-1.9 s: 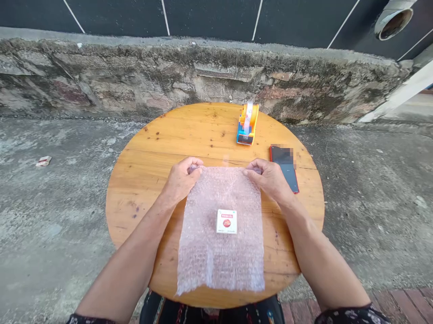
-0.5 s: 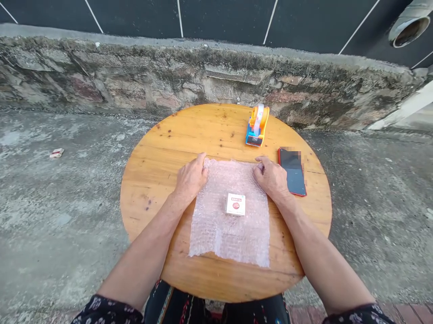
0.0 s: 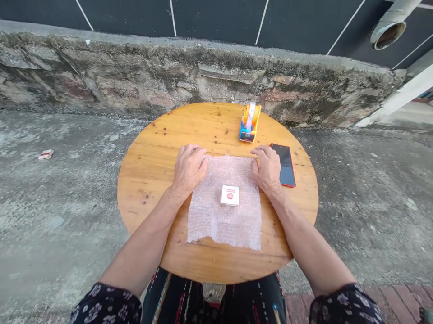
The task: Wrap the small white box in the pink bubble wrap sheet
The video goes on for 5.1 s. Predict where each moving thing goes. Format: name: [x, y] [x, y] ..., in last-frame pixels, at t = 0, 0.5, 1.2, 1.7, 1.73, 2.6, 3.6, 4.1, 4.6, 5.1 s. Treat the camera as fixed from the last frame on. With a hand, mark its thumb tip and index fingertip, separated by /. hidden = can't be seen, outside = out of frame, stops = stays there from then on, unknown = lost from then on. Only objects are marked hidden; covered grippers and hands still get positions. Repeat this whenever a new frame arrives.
small white box with red logo: [230, 195] [230, 195] [231, 195] [225, 200] [225, 200] [227, 202] [226, 204] [226, 204] [227, 202] [229, 201]
pink bubble wrap sheet: [225, 200] [225, 199] [225, 199] [225, 199] [225, 199] [225, 199] [227, 194] [225, 199] [226, 201] [228, 190]
left hand: [204, 159]/[206, 152] [217, 231]/[215, 236] [210, 232]/[214, 236] [209, 231]/[213, 236] [209, 231]/[213, 236] [210, 233]/[214, 237] [215, 228]/[221, 221] [218, 231]/[224, 235] [217, 237]/[223, 241] [223, 208]/[226, 208]
right hand: [256, 159]/[251, 153] [231, 206]/[224, 181] [231, 205]/[229, 184] [229, 207]/[222, 191] [229, 207]/[222, 191] [228, 209]/[223, 192] [244, 231]/[239, 232] [239, 213]/[234, 198] [233, 210]/[227, 191] [247, 223]/[245, 193]

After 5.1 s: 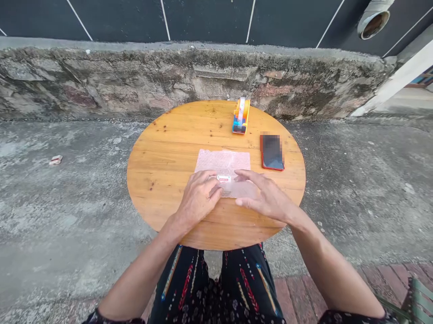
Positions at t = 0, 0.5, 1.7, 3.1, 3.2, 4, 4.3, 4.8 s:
left hand: [219, 188]/[221, 188] [222, 182]/[223, 184] [218, 182]/[221, 178] [203, 195]/[199, 194] [204, 194]/[201, 191] [209, 186]/[197, 182] [215, 187]/[208, 190] [220, 186]/[212, 189]
right hand: [238, 196]/[236, 172] [242, 185]/[236, 175] [224, 202]/[219, 191] [225, 198]/[223, 194] stops

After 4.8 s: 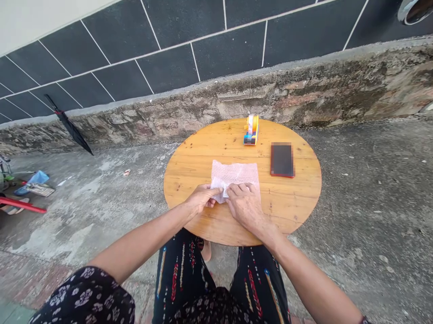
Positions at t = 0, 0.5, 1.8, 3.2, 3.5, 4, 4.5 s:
left hand: [225, 189]/[220, 192] [224, 189]/[224, 189] [223, 191]/[231, 191] [226, 197]/[231, 200] stops
right hand: [229, 197]/[227, 195] [229, 198]/[228, 196] [238, 197]/[227, 195] [251, 197]/[253, 199] [244, 194]/[248, 198] stops

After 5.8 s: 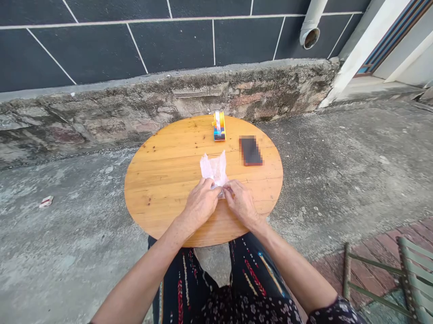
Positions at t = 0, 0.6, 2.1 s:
left hand: [215, 195]/[220, 195] [213, 193]/[219, 178] [207, 189]/[210, 186]
right hand: [226, 190]/[223, 191] [221, 189]/[214, 187] [218, 194]/[211, 182]

